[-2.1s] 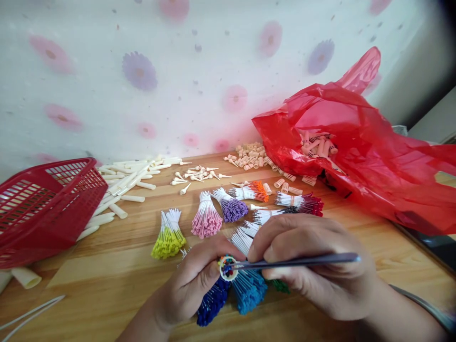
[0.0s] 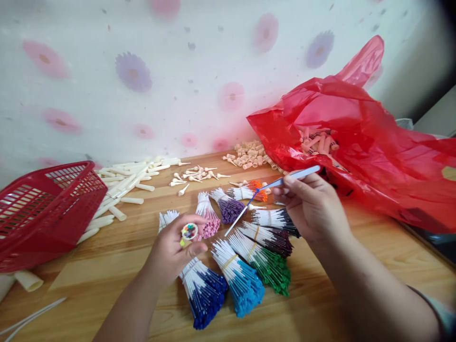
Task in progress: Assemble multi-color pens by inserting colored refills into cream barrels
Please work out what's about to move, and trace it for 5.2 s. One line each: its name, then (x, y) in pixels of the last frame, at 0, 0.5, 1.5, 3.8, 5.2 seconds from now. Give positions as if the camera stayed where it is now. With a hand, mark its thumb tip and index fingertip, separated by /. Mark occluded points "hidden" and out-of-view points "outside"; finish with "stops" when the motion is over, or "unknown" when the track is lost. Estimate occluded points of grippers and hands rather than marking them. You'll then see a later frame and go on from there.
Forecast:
cream multi-color pen barrel: (189, 234) (198, 253) (209, 261) hidden (210, 270)
blue metal tweezers: (289, 179) (269, 191) (256, 274) (254, 323) (256, 278)
blue-tipped refill: (241, 215) (231, 228) hidden hidden hidden
left hand: (208, 244)/(209, 226) (224, 249)/(225, 251) (224, 254)/(228, 254) unknown
right hand: (285, 179)/(290, 181) (263, 188)/(267, 190) (234, 282)/(226, 280) (239, 330)/outside (230, 291)/(223, 289)

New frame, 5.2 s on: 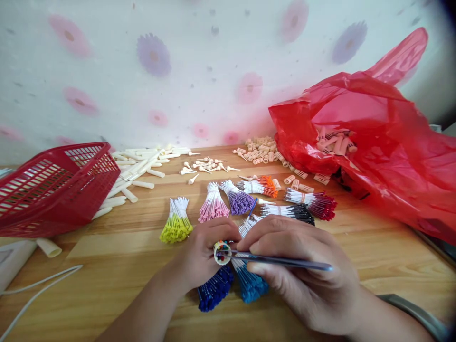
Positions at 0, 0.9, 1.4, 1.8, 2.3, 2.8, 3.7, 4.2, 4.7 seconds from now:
cream multi-color pen barrel: (222, 254) (221, 266) (222, 266) (224, 263) (223, 250) (197, 236) (206, 250) (208, 251) (211, 259)
blue metal tweezers: (281, 260) (283, 269) (276, 272) (288, 264) (342, 228) hidden hidden hidden hidden
blue-tipped refill: hidden hidden hidden hidden hidden (234, 229) (243, 239) (242, 238) (247, 234)
left hand: (240, 245)/(240, 256) (251, 275)/(239, 279) (250, 271)/(235, 278) (250, 269)/(242, 276) (245, 251)/(244, 256) (228, 243)/(233, 248) (244, 254)/(248, 261) (245, 251)/(247, 259) (246, 250)/(249, 259)
right hand: (253, 271)/(248, 267) (256, 281)/(246, 282) (253, 281)/(240, 286) (259, 272)/(254, 275) (295, 237)/(298, 225) (254, 221)/(249, 217) (255, 213)/(242, 218) (249, 217)/(248, 219) (255, 219)/(258, 219)

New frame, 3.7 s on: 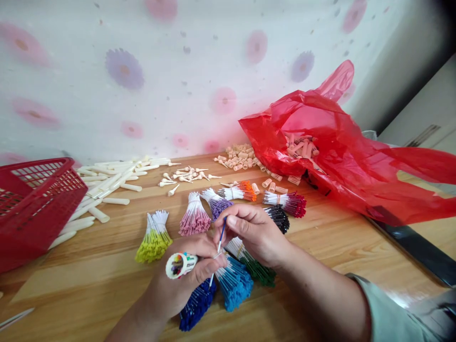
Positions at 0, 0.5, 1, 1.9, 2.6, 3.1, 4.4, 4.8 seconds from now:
cream multi-color pen barrel: (182, 264) (185, 264) (188, 273) (184, 273) (186, 282) (182, 277) (180, 237) (167, 229)
left hand: (221, 262)/(225, 268) (223, 258)/(225, 267) (224, 257)/(227, 267) (222, 260)/(222, 272) (222, 264)/(220, 279) (220, 263)/(220, 276) (201, 236)/(201, 247) (188, 220)/(194, 228)
right hand: (228, 219)/(218, 226) (223, 225)/(224, 226) (229, 226)/(232, 225) (230, 223)/(227, 220) (229, 226)/(226, 226) (227, 223)/(227, 226) outside (231, 191)/(228, 195)

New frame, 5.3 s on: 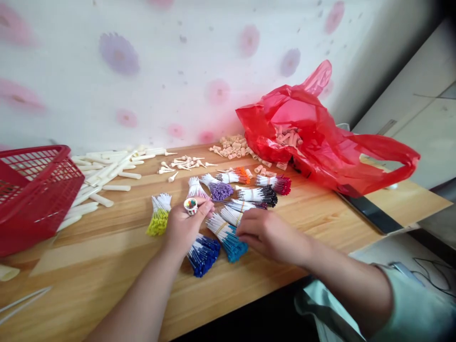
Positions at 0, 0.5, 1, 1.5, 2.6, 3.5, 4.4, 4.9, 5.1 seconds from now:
cream multi-color pen barrel: (191, 207) (191, 208) (190, 206) (166, 200) (193, 214) (206, 229) (211, 223) stops
blue-tipped refill: hidden hidden (244, 213) (232, 197) (220, 204) (226, 206) (217, 209) hidden hidden
left hand: (211, 203)/(213, 206) (208, 201)/(212, 208) (202, 201)/(203, 206) (173, 203)/(164, 210) (215, 210)/(216, 205) (222, 223)/(224, 228) (212, 222)/(220, 219) (209, 220)/(219, 212) (213, 220)/(221, 212)
right hand: (240, 234)/(238, 239) (211, 240)/(212, 242) (263, 217)/(265, 227) (252, 203)/(253, 209) (229, 191)/(228, 183) (255, 211)/(242, 203) (237, 218)/(218, 213) (225, 214)/(215, 216) (223, 214)/(213, 216)

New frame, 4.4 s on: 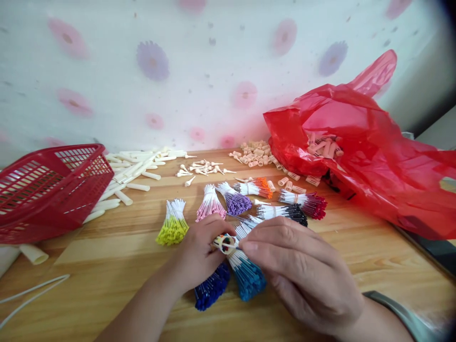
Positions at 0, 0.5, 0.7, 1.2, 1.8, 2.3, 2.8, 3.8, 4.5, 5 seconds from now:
cream multi-color pen barrel: (224, 244) (223, 241) (224, 240) (226, 241) (224, 234) (224, 233) (213, 224) (190, 211) (202, 225) (213, 243)
cream pen end cap with stem: hidden hidden hidden hidden hidden hidden hidden hidden (224, 221) (273, 249)
left hand: (226, 243)/(236, 242) (222, 240)/(235, 232) (227, 240)/(237, 231) (232, 241)/(232, 244) (216, 235)/(223, 228) (215, 232)/(217, 233) (225, 227)/(219, 236) (204, 212)/(206, 217) (221, 227)/(214, 235) (226, 236)/(227, 241)
right hand: (261, 264)/(235, 257) (243, 246)/(231, 251) (240, 242)/(228, 244) (236, 240)/(233, 243) (237, 232)/(229, 236) (232, 230)/(234, 236) (268, 196)/(263, 197) (252, 197)/(247, 197) (231, 216)/(233, 221) (294, 259)/(286, 242)

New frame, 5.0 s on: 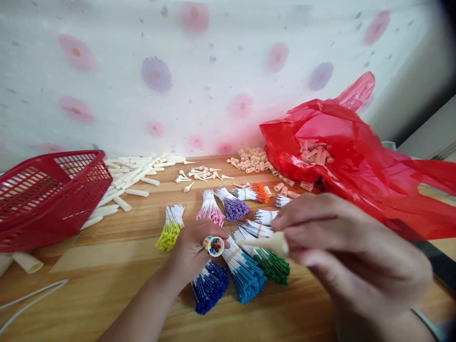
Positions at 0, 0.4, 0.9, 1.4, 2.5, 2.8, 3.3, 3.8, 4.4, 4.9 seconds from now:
cream multi-color pen barrel: (214, 246) (217, 248) (218, 244) (220, 239) (221, 238) (220, 238) (226, 245) (230, 246) (228, 248) (228, 243)
cream pen end cap with stem: (269, 244) (233, 253) (226, 243) (229, 228) (227, 210) (224, 211) (233, 206) stops
left hand: (226, 239)/(227, 244) (228, 239)/(228, 249) (228, 244)/(226, 251) (236, 244)/(233, 246) (234, 235)/(232, 248) (235, 233)/(232, 244) (235, 234)/(237, 245) (239, 234)/(240, 244) (236, 236)/(239, 240) (236, 232)/(240, 239)
right hand: (287, 253)/(280, 237) (250, 271)/(234, 264) (233, 253)/(226, 250) (229, 225)/(236, 232) (235, 222)/(224, 201) (232, 220)/(225, 206) (232, 220)/(237, 201) (231, 223)/(237, 202) (239, 211)/(234, 201) (234, 219)/(234, 200)

